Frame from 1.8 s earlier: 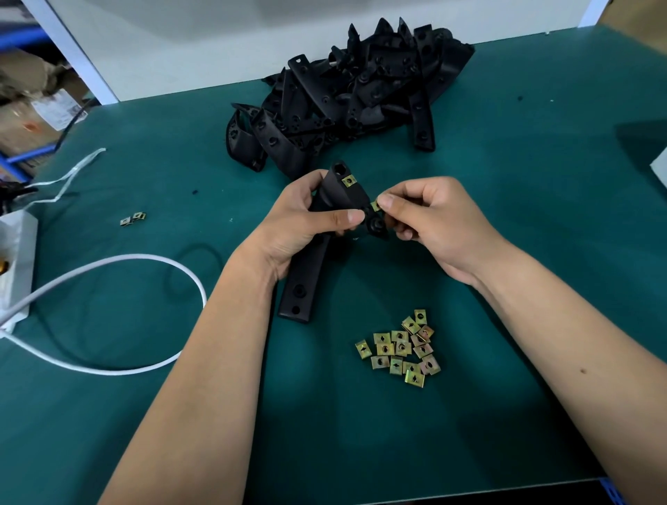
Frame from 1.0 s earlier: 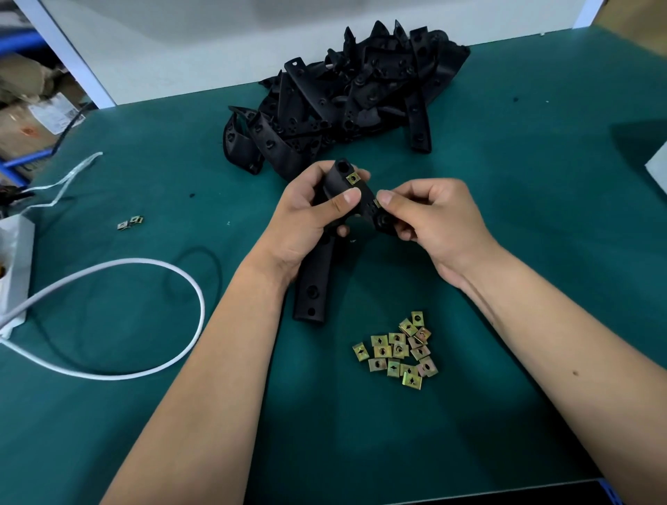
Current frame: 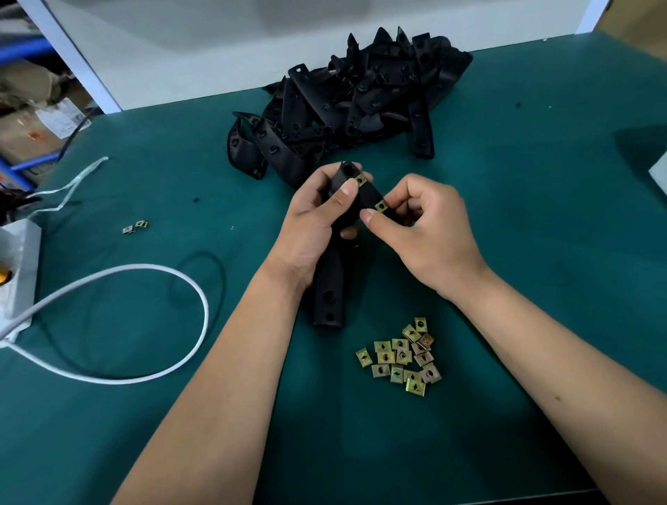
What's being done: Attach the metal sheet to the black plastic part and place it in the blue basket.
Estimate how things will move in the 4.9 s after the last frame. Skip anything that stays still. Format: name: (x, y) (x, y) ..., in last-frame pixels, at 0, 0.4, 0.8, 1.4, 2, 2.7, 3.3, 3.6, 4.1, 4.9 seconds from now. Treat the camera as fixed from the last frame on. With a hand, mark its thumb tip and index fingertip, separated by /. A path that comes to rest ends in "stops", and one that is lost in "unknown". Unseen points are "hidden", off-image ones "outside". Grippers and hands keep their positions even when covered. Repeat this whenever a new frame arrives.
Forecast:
black plastic bracket: (339, 224) (337, 228) (373, 217) outside outside hidden hidden hidden hidden hidden
black plastic bracket: (282, 158) (282, 158) (282, 158) (282, 158) (282, 158) (282, 158) (282, 158) (285, 175) (346, 178) (310, 199)
brass metal clip: (381, 206) (379, 209) (417, 196) hidden hidden hidden hidden hidden hidden hidden
left hand: (352, 186)/(358, 175) (351, 188)/(354, 177) (388, 171)/(388, 165) outside outside outside (242, 180)/(243, 172) (265, 206)/(261, 154) (325, 209)/(341, 171) (302, 176)/(308, 163)
right hand: (364, 212)/(385, 220) (362, 213)/(386, 223) (397, 200)/(423, 214) outside outside outside (303, 203)/(286, 163) (304, 190)/(305, 187) (361, 388)/(348, 348) (389, 272)/(384, 261)

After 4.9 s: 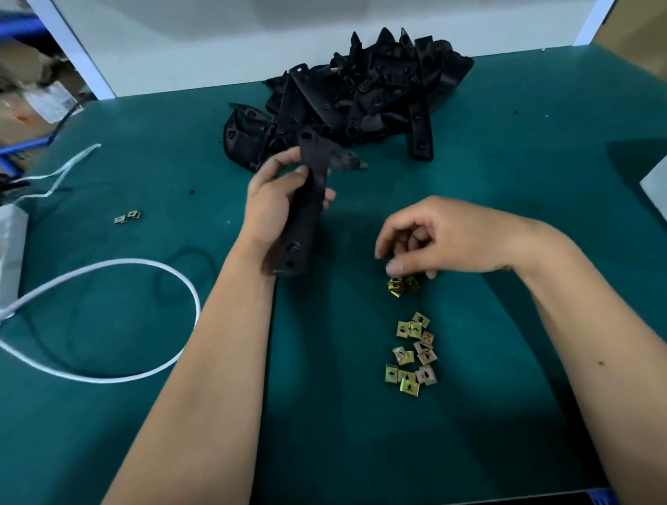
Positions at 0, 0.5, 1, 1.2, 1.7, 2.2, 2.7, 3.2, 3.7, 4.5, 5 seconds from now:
black plastic bracket: (308, 196) (314, 211) (316, 213) (315, 211) (327, 210) (334, 223) (326, 222) (325, 224) (326, 223) (328, 221) (333, 219)
brass metal clip: (397, 277) (383, 229) (389, 213) (385, 221) (387, 210) (386, 212) (398, 190) (387, 197) (378, 206) (380, 202) (365, 191)
brass metal clip: (396, 287) (403, 264) stops
left hand: (302, 172)/(309, 159) (323, 160)/(339, 164) (324, 162)/(347, 165) (324, 163)/(342, 166) (365, 207)/(354, 171) (372, 220)/(360, 202) (367, 227)/(356, 201) (362, 214)/(358, 194) (362, 212)/(354, 197) (365, 207)/(354, 194) (371, 206)/(360, 193)
right hand: (387, 271)/(382, 260) (384, 221)/(384, 236) (387, 220)/(382, 212) (390, 228)/(380, 221) (386, 214)/(377, 208) (380, 217)/(379, 208) (400, 208)/(392, 188) (391, 189)/(386, 205) (379, 193)/(386, 219) (379, 187)/(401, 219) (381, 188)/(387, 217)

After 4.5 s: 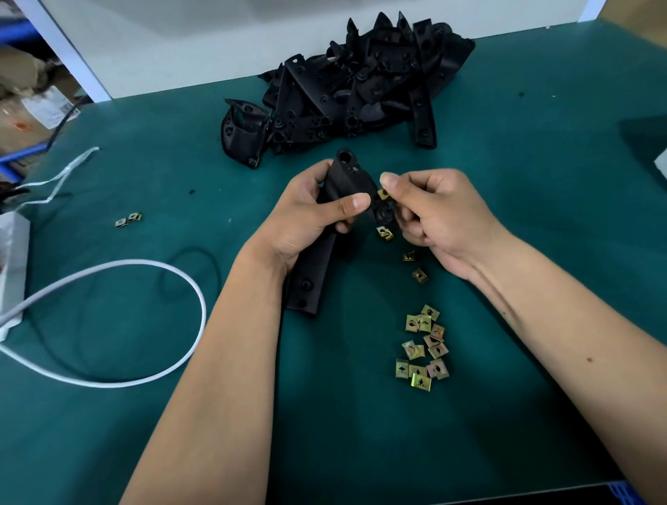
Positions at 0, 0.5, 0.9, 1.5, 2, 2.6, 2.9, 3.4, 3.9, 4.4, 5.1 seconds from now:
black plastic bracket: (330, 216) (336, 214) (317, 207) (334, 213) (331, 221) (337, 225) (338, 225) (338, 226) (341, 227) stops
brass metal clip: (384, 194) (368, 183) (355, 175) (374, 185) (379, 205) (387, 220) (387, 219) (388, 221) (391, 223) stops
brass metal clip: (385, 233) (385, 233) (386, 233) (398, 205) (408, 180) (389, 185) (384, 182) (385, 182) (387, 186) stops
left hand: (368, 200)/(357, 187) (375, 199)/(362, 185) (354, 184)/(334, 178) (373, 216)/(358, 188) (372, 228)/(362, 199) (360, 192)/(354, 190) (360, 190)/(358, 187) (360, 192)/(358, 188) (365, 194)/(362, 190) stops
right hand: (382, 179)/(406, 210) (384, 179)/(392, 209) (378, 218)/(393, 218) (381, 216)/(381, 211) (410, 190)/(404, 176) (393, 188)/(389, 176) (389, 185)/(390, 175) (390, 187)/(391, 179) (388, 193)/(390, 186) stops

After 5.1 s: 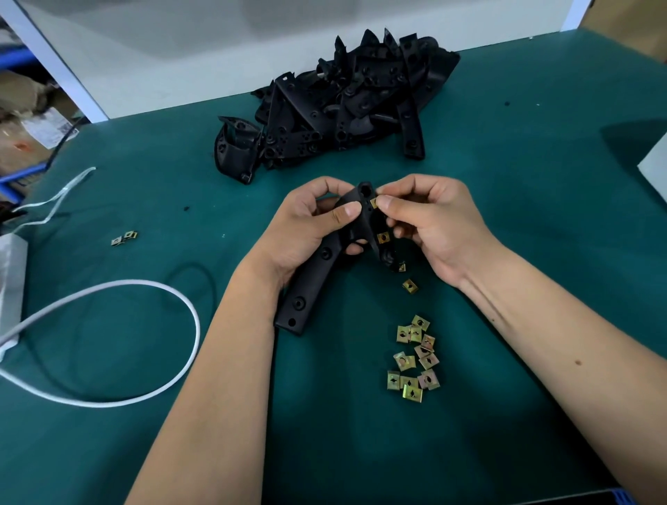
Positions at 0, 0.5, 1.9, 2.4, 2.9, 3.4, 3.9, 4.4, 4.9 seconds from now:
black plastic bracket: (336, 239) (319, 230) (320, 230) (318, 233) (322, 245) (339, 263) (341, 266) (353, 261) outside
brass metal clip: (384, 237) hidden (363, 206) (363, 210) (359, 215) (372, 242) (374, 248) hidden hidden
brass metal clip: (374, 202) (349, 186) (340, 180) (338, 186) (332, 197) (350, 216) (354, 220) hidden hidden
left hand: (355, 207)/(354, 203) (336, 187)/(329, 187) (335, 187)/(331, 175) (334, 181)/(330, 198) (332, 177)/(338, 207) (339, 167)/(343, 214) (343, 168)/(340, 213) (355, 164)/(343, 209) outside
right hand: (379, 207)/(379, 200) (352, 217)/(363, 205) (341, 210)/(360, 213) (344, 215)/(362, 218) (338, 209)/(362, 229) (350, 203)/(358, 225) (352, 214)/(359, 227) (366, 201)/(374, 232) outside

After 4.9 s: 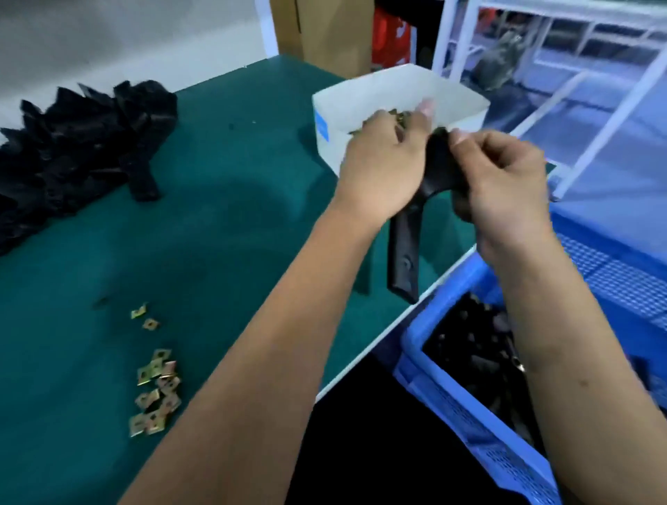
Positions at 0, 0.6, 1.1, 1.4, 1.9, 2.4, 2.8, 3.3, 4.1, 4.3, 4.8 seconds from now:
black plastic bracket: (419, 198) (540, 336) hidden hidden hidden hidden hidden hidden hidden hidden hidden
black plastic bracket: outside outside outside outside outside outside outside (1, 281) outside outside (26, 332)
brass metal clip: (139, 311) (139, 311) (139, 311) (139, 311) (139, 311) (139, 311) (139, 311) (139, 311) (83, 276) (93, 267) (77, 278)
left hand: (424, 98)/(406, 149) (534, 306)/(501, 317) (538, 167)/(527, 186) (274, 165)/(282, 180) outside outside outside (20, 269)/(10, 269) (36, 261)/outside (4, 255)/(25, 266) outside/(2, 316)
right hand: (452, 133)/(455, 164) (558, 344)/(563, 358) (515, 208)/(512, 213) (308, 207)/(308, 208) outside outside outside (52, 270)/(4, 265) (80, 278)/(81, 279) (93, 274)/(83, 265) (80, 274)/(77, 284)

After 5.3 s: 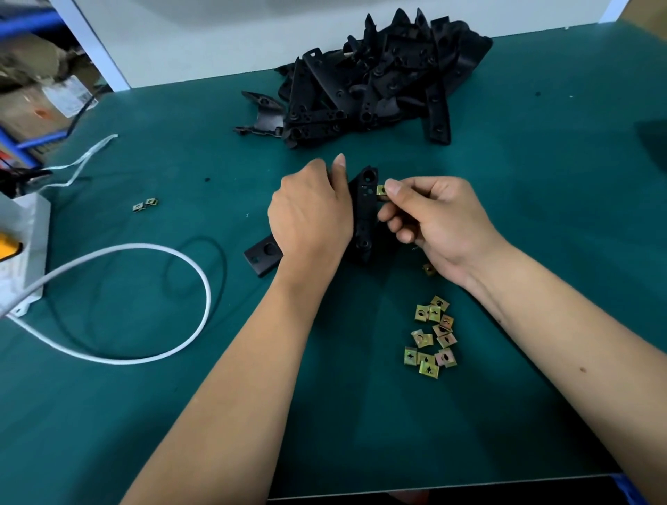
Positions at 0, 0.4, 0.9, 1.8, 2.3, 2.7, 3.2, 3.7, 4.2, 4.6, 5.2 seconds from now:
black plastic bracket: (327, 217) (329, 218) (332, 216) (314, 209) (315, 207) (315, 205) (323, 205) (335, 206) (331, 207) (330, 210) (343, 213)
brass metal clip: (381, 191) (379, 194) (373, 195) (352, 175) (351, 172) (351, 169) (361, 169) (379, 178) (370, 173) (365, 175) (375, 175)
left hand: (335, 152)/(322, 193) (336, 154)/(328, 198) (341, 153)/(329, 193) (315, 167)/(314, 189) (315, 167)/(315, 191) (313, 165)/(314, 188) (321, 160)/(320, 185) (335, 163)/(336, 178) (326, 163)/(326, 182) (325, 170)/(325, 181) (334, 168)/(331, 182)
right hand: (389, 187)/(383, 202) (385, 190)/(382, 206) (380, 181)/(378, 205) (386, 200)/(377, 195) (371, 211)/(370, 195) (377, 212)/(377, 200) (377, 208)/(375, 199) (376, 212)/(385, 184) (380, 201)/(383, 177) (386, 195)/(373, 169) (396, 179)/(378, 184)

